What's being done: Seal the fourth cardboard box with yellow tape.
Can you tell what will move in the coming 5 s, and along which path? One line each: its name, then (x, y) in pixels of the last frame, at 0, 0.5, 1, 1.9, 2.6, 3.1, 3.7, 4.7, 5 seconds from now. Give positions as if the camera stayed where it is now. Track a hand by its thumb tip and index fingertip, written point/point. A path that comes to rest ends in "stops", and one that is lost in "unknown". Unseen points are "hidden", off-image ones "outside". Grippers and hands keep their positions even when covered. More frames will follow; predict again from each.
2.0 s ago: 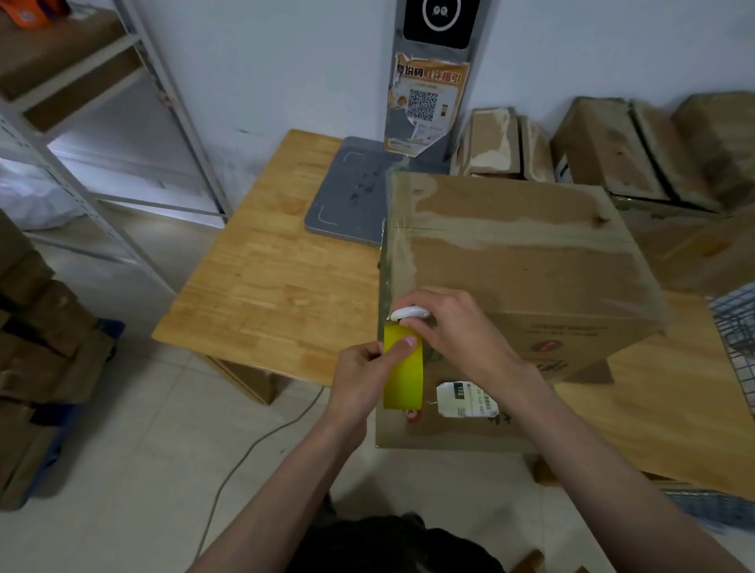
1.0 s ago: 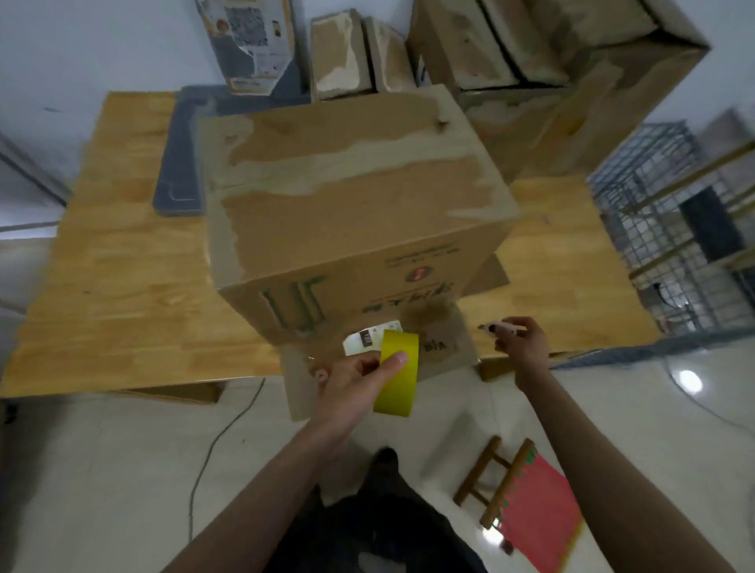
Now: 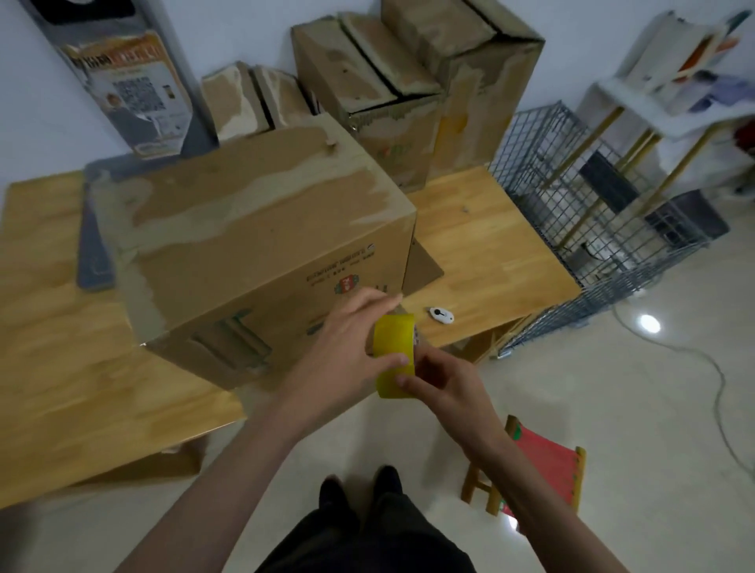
yellow tape roll: (394, 356) (323, 364) (358, 366) (475, 282) (473, 289) stops
left hand: (409, 354)/(403, 292) (319, 341)/(323, 330) (336, 332)/(338, 320) (420, 306)/(415, 294) (172, 291)/(167, 270) (167, 346)/(150, 303) (102, 203)/(105, 186) (116, 216)/(90, 188) (119, 219)/(86, 195)
right hand: (399, 371)/(397, 368) (318, 385)/(319, 374) (361, 347)/(363, 325) (475, 294)/(474, 278) (268, 255)/(254, 249) (147, 343)/(152, 321) (141, 349)/(140, 319) (140, 347)/(145, 317) (139, 348)/(147, 318)

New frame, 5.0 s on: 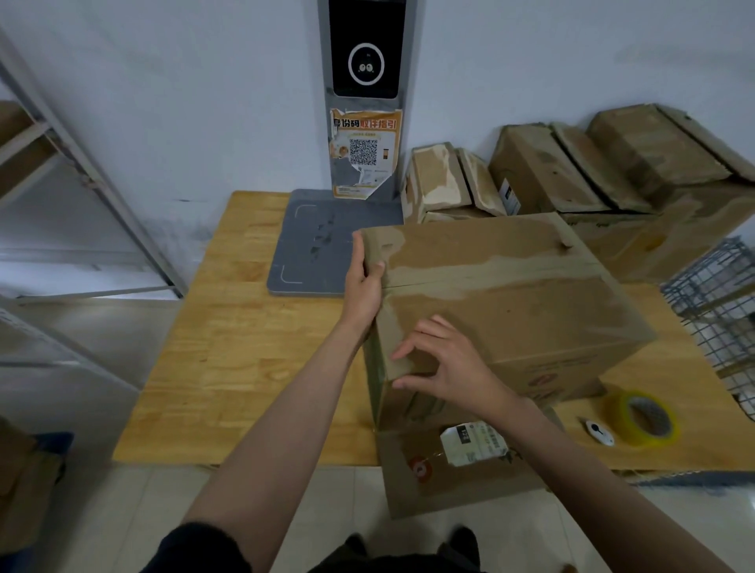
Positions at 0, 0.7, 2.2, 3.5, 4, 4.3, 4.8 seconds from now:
large printed cardboard box with white label: (498, 325) (498, 325) (498, 325) (496, 325) (456, 331) (369, 338) (262, 183)
left hand: (380, 261)/(358, 234) (363, 234)/(359, 227) (398, 385)/(410, 309) (405, 258)/(389, 253) (329, 260)/(337, 272) (204, 237)/(207, 259) (62, 32)/(69, 54)
right hand: (389, 383)/(396, 356) (392, 383)/(397, 357) (403, 377)/(407, 361) (584, 259)/(576, 266) (561, 239)/(552, 226) (496, 215)/(492, 207) (418, 97)/(432, 85)

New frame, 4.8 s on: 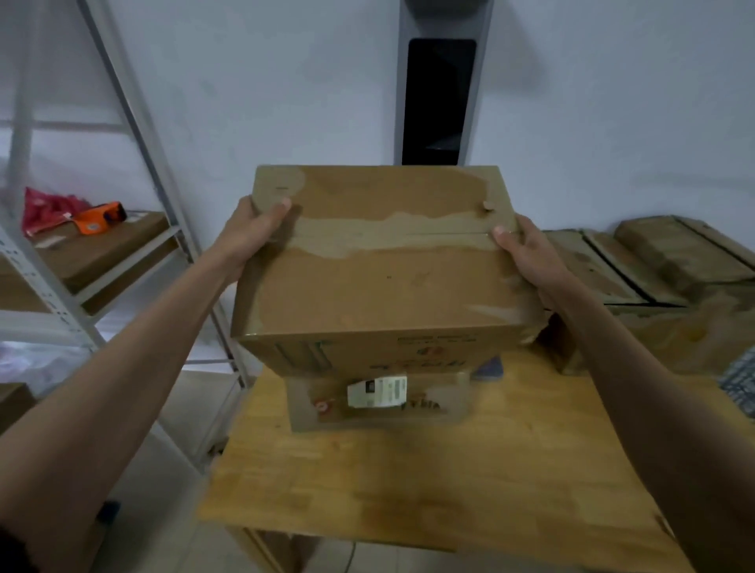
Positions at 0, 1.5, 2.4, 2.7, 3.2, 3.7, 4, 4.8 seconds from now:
large printed cardboard box with white label: (383, 278) (368, 316) (385, 301) (390, 303) (381, 304) (381, 307) (383, 303) (383, 298)
left hand: (292, 194)/(286, 204) (305, 265)/(291, 280) (280, 296)/(300, 295) (279, 295)/(295, 299) (307, 299)/(304, 293) (331, 246)/(315, 245) (330, 242)/(311, 242) (333, 229)/(314, 231)
right hand: (496, 225)/(501, 216) (435, 274)/(440, 286) (490, 298)/(481, 303) (483, 302)/(490, 311) (452, 307)/(447, 299) (437, 245)/(446, 244) (437, 249)/(439, 243) (433, 244)/(446, 228)

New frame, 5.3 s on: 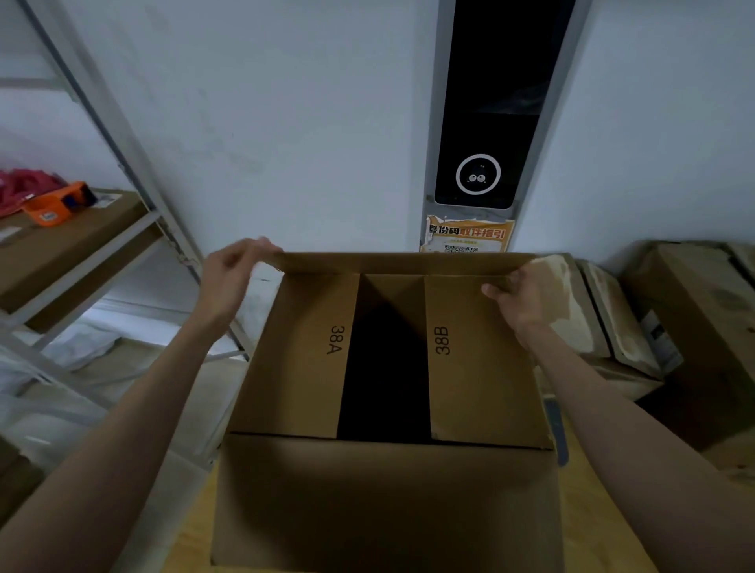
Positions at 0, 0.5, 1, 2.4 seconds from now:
large printed cardboard box with white label: (389, 390) (386, 405) (370, 426) (408, 384)
left hand: (264, 239)/(283, 254) (314, 347)/(303, 306) (297, 351)/(283, 324) (356, 378)/(323, 325)
right hand: (484, 284)/(496, 265) (511, 320)/(525, 303) (639, 488)/(551, 485) (468, 390)/(503, 357)

